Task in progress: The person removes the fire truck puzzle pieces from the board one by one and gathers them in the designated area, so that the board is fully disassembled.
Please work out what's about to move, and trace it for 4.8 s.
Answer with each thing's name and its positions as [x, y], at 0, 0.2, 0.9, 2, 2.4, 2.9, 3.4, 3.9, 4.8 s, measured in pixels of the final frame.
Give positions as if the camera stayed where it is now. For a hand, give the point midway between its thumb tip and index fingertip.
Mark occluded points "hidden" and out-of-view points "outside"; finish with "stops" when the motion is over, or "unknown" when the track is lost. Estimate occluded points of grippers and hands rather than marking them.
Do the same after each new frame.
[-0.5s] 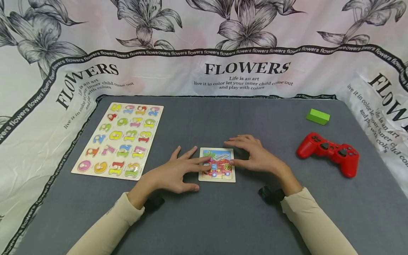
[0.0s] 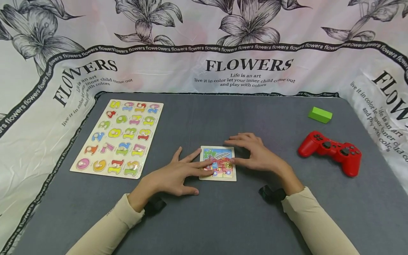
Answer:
right hand: [230, 152] [227, 152] [216, 151] stops

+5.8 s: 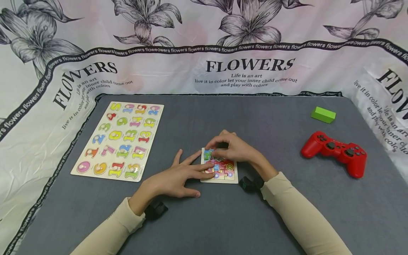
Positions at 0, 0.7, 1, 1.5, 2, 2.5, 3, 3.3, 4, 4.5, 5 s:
green and blue corner puzzle piece: [208, 154] [218, 135] [222, 126] [222, 125] [221, 121] [218, 114] stops
right hand: [212, 152] [221, 132] [225, 123] [224, 124] [224, 121] [220, 114] [221, 113] [221, 112] [229, 112] [228, 142] [224, 153]

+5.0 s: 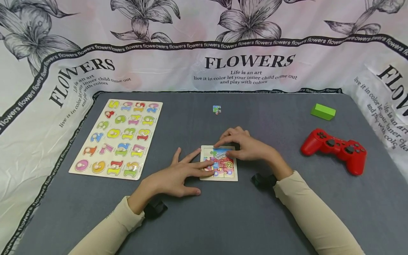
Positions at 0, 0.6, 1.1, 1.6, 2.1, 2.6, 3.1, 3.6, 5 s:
blue and green two-tab puzzle piece: [218, 152] [218, 152] [218, 152] [218, 152] [219, 152] [219, 152] [220, 151] [218, 151] [222, 145]

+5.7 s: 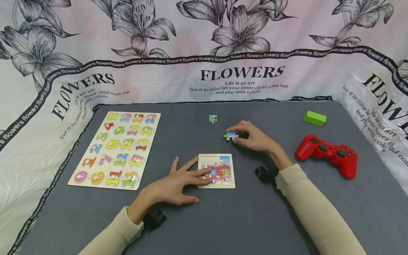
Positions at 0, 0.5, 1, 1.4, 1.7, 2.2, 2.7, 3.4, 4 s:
blue and green two-tab puzzle piece: [231, 135] [230, 121] [229, 119] stops
right hand: [232, 136] [232, 122] [230, 119] [231, 118] [233, 118] [232, 119] [232, 118] [234, 115] [232, 136]

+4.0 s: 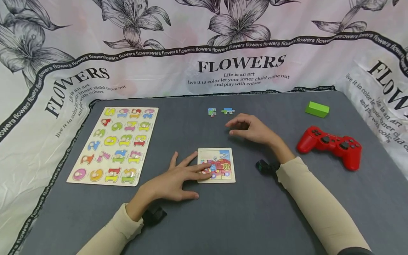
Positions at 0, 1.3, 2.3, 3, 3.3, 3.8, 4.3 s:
right hand: [232, 130] [226, 161] [225, 162] [226, 156] [226, 156] [225, 155] [229, 148]

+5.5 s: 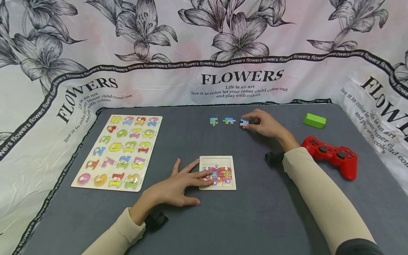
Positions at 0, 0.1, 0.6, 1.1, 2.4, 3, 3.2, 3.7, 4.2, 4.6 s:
right hand: [246, 122] [246, 121] [243, 120] [245, 119] [246, 117] [233, 128] [231, 135] [221, 158] [215, 168] [215, 168]

